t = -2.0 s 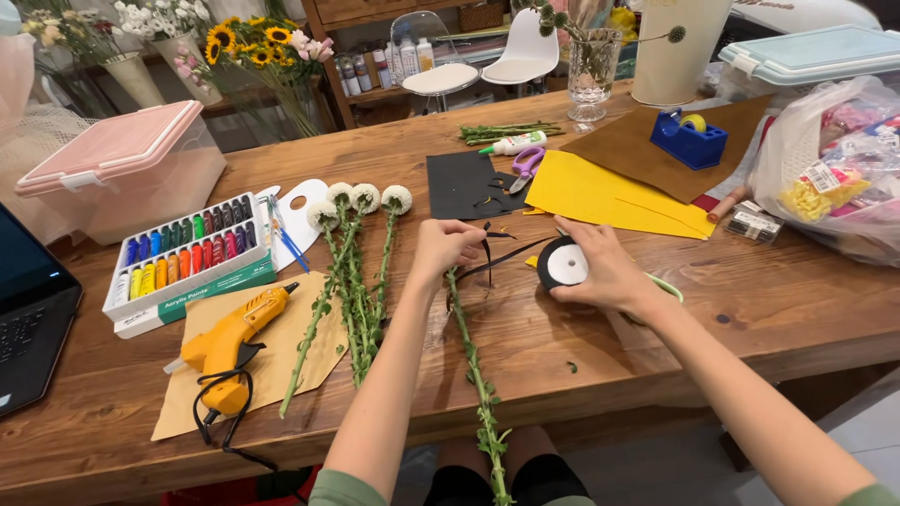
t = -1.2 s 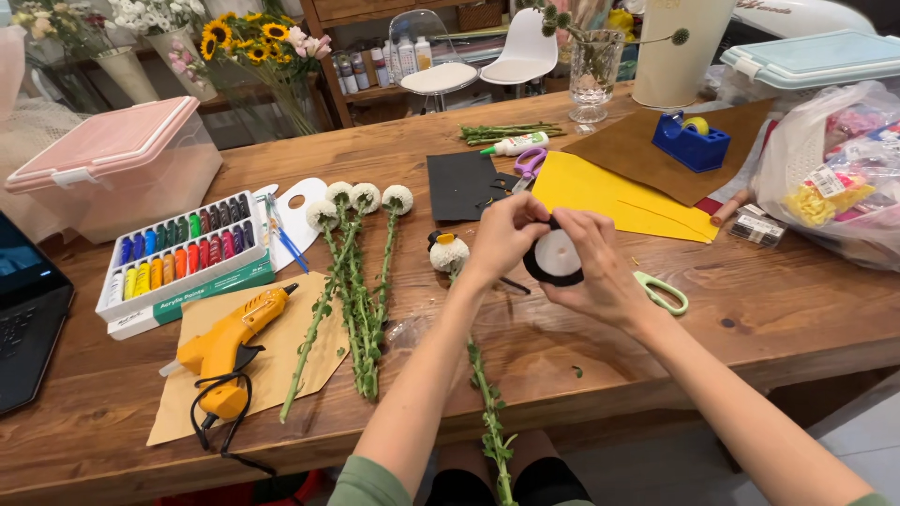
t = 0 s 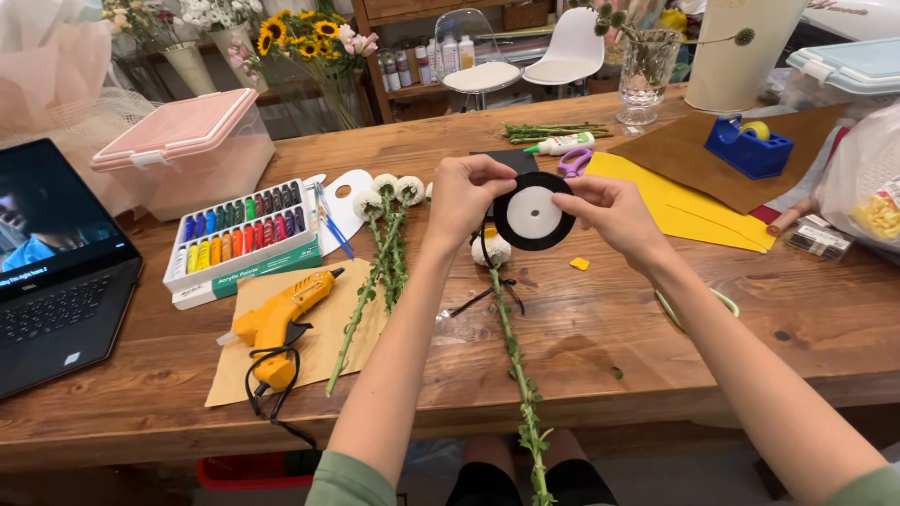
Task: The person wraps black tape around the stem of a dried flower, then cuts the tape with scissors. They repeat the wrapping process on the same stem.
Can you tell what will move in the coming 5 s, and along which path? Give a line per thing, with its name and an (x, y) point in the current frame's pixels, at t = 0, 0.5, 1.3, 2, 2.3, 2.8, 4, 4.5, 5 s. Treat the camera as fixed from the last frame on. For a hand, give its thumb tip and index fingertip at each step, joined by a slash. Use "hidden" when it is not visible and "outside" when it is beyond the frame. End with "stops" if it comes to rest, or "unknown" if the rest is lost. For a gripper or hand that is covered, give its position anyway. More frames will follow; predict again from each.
black ribbon roll with white core: (534, 212) (539, 213) (553, 244) (552, 272) (546, 279) (547, 273) (527, 301) (532, 300) (535, 303)
left hand: (514, 184)/(517, 169) (518, 184)/(521, 169) (532, 220)/(534, 204) (536, 243)/(539, 230) (530, 247)/(533, 234) (521, 242)/(524, 230) (459, 297)/(452, 291) (460, 297)/(453, 288) (451, 257)/(458, 266)
right hand: (553, 199)/(551, 185) (551, 198)/(551, 189) (574, 233)/(572, 232) (555, 245)/(550, 210) (546, 252)/(540, 217) (548, 245)/(538, 228) (521, 274)/(508, 262) (529, 273)/(516, 259) (531, 276)/(517, 263)

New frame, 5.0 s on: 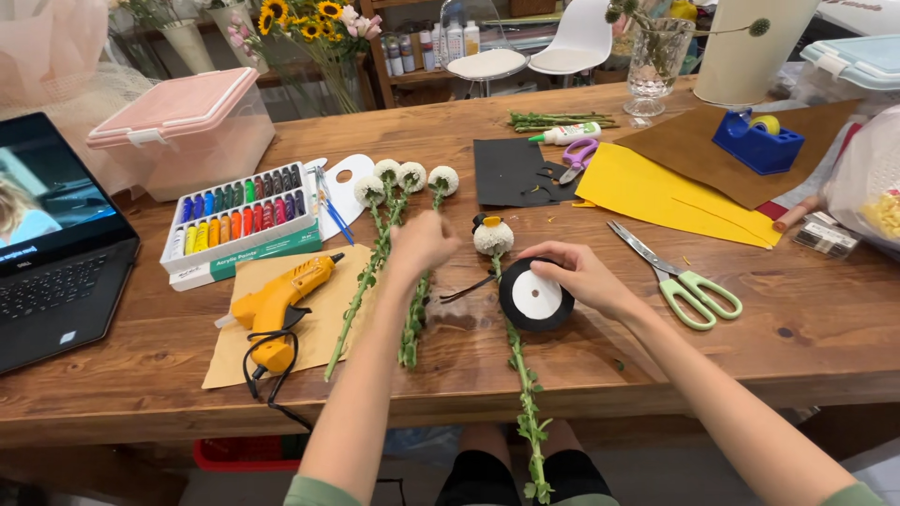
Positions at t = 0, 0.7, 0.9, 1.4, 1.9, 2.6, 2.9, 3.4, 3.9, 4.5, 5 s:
black ribbon roll with white core: (536, 295) (545, 292) (542, 292) (541, 291) (544, 284) (550, 284) (552, 285) (553, 276) (558, 262) (569, 261) (651, 229)
left hand: (451, 247)/(458, 256) (524, 282)/(525, 284) (522, 280)/(520, 277) (521, 276)/(513, 260) (519, 272)/(516, 254) (519, 256)/(524, 261) (526, 256)/(530, 263) (536, 264)/(533, 259) (536, 207)/(541, 231) (571, 247)/(562, 248) (522, 206)/(524, 198)
right hand: (532, 268)/(519, 254) (537, 264)/(523, 255) (536, 264)/(521, 256) (533, 264)/(518, 251) (538, 258)/(523, 247) (547, 257)/(531, 247) (551, 257)/(536, 246) (554, 243)/(542, 230) (563, 231)/(552, 215) (571, 230)/(563, 219) (668, 210)/(675, 197)

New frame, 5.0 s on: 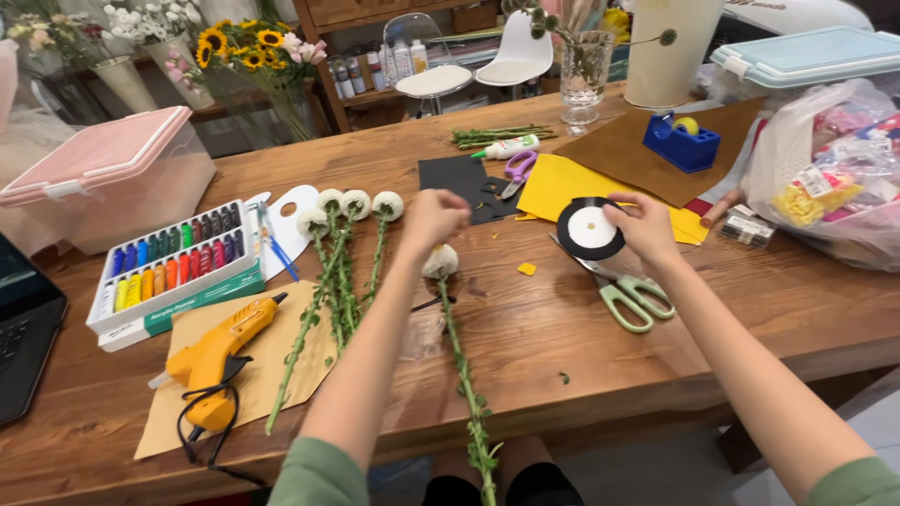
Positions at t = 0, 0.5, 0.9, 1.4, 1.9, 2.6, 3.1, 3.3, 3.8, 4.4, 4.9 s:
small black ribbon bow: (433, 301) (433, 301) (433, 301) (443, 298) (434, 276) (510, 259) (506, 258) (503, 263) (503, 266) (500, 265) (493, 264)
left hand: (466, 217)/(468, 209) (458, 218)/(464, 211) (431, 227)/(437, 218) (432, 303)/(435, 297) (424, 264)/(423, 265) (514, 252)/(512, 247) (504, 250)/(498, 244) (501, 255)/(501, 249) (501, 260)/(502, 257) (506, 255)/(507, 253) (497, 255)/(494, 252)
right hand: (604, 208)/(610, 195) (598, 221)/(614, 203) (579, 259)/(578, 254) (465, 295)/(463, 293) (455, 244)/(449, 249) (504, 259)/(497, 261) (511, 249)/(504, 248) (509, 252)/(503, 250) (511, 255)/(504, 255) (505, 262)/(498, 266) (497, 265)/(492, 271)

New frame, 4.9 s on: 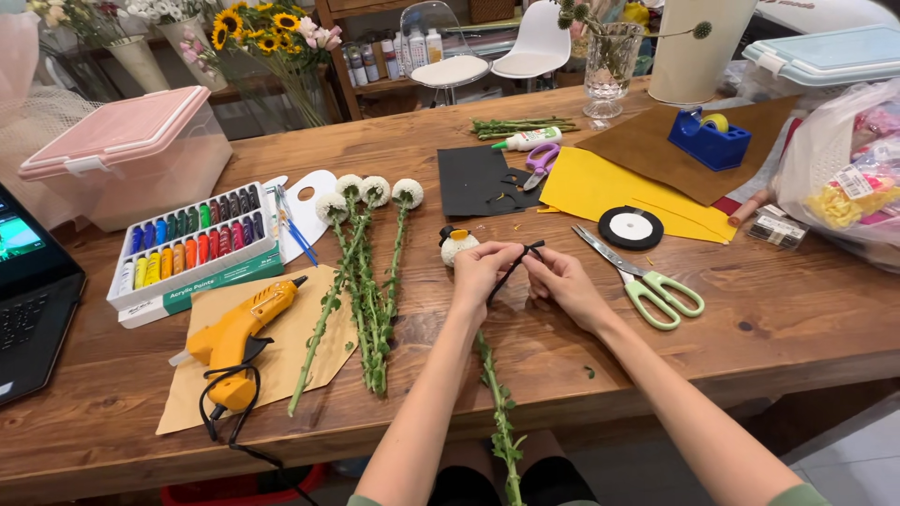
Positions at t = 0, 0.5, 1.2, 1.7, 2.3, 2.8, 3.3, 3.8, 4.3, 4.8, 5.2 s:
small black ribbon bow: (520, 259) (527, 266) (527, 271) (523, 278) (542, 257) (536, 255) (502, 245) (488, 235) (465, 233) (460, 227) (477, 226)
green-handled scissors: (644, 281) (644, 281) (644, 281) (644, 281) (633, 276) (634, 282) (561, 272) (559, 278) (537, 289) (548, 278) (542, 287)
left hand: (522, 249)/(519, 246) (520, 245)/(516, 242) (521, 261)/(521, 255) (521, 271)/(520, 266) (538, 244)/(535, 241) (533, 248)/(531, 245) (498, 232)/(495, 230) (482, 223)/(480, 222) (455, 221)/(455, 223) (446, 222)/(446, 224) (477, 228)/(474, 230)
right hand: (524, 259)/(518, 266) (525, 269)/(520, 275) (533, 261)/(530, 284) (541, 289)/(535, 292) (631, 290)/(649, 270) (635, 308)/(644, 280) (567, 269)/(566, 269) (549, 286)/(549, 295) (538, 273)/(522, 300) (552, 261)/(529, 287) (539, 271)/(526, 305)

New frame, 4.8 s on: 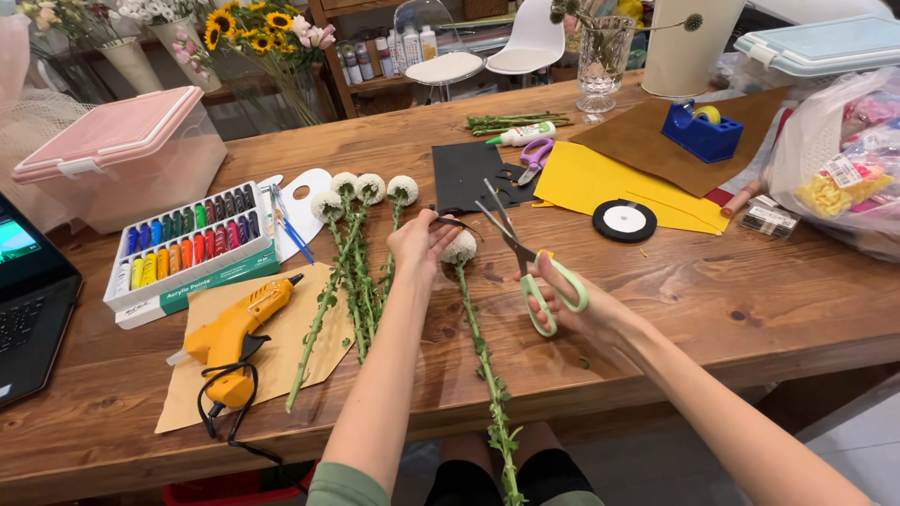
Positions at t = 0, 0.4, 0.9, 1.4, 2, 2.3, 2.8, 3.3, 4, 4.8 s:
small black ribbon bow: (450, 221) (467, 220) (487, 225) (488, 225) (492, 225) (493, 226) (493, 227) (495, 229) (496, 229) (457, 192)
left hand: (437, 216)/(437, 218) (467, 221)/(464, 223) (488, 226)/(486, 227) (489, 226)/(485, 227) (491, 228)/(488, 230) (493, 228)/(490, 230) (493, 231)/(489, 232) (498, 230)/(494, 230) (499, 231)/(495, 232) (455, 191)/(449, 195)
right hand: (538, 250)/(517, 278) (524, 261)/(514, 294) (523, 262)/(519, 293) (518, 263)/(520, 292) (523, 269)/(531, 297) (526, 269)/(532, 296) (528, 269)/(538, 299) (529, 257)/(531, 295) (526, 266)/(537, 297) (534, 267)/(509, 290)

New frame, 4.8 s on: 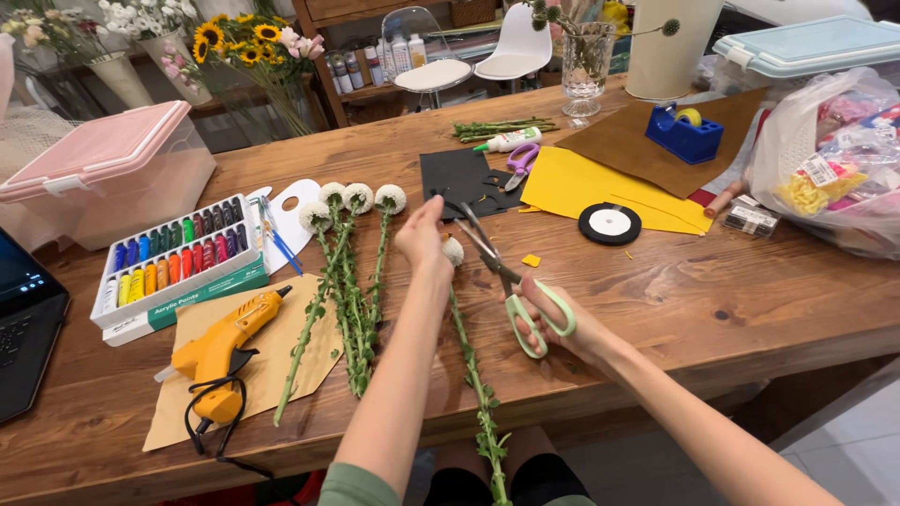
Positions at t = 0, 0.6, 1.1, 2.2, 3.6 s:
small black ribbon bow: (443, 200) (492, 224) (500, 223) (496, 226) (492, 225)
left hand: (441, 199)/(436, 203) (488, 222)/(485, 227) (499, 226)/(493, 230) stops

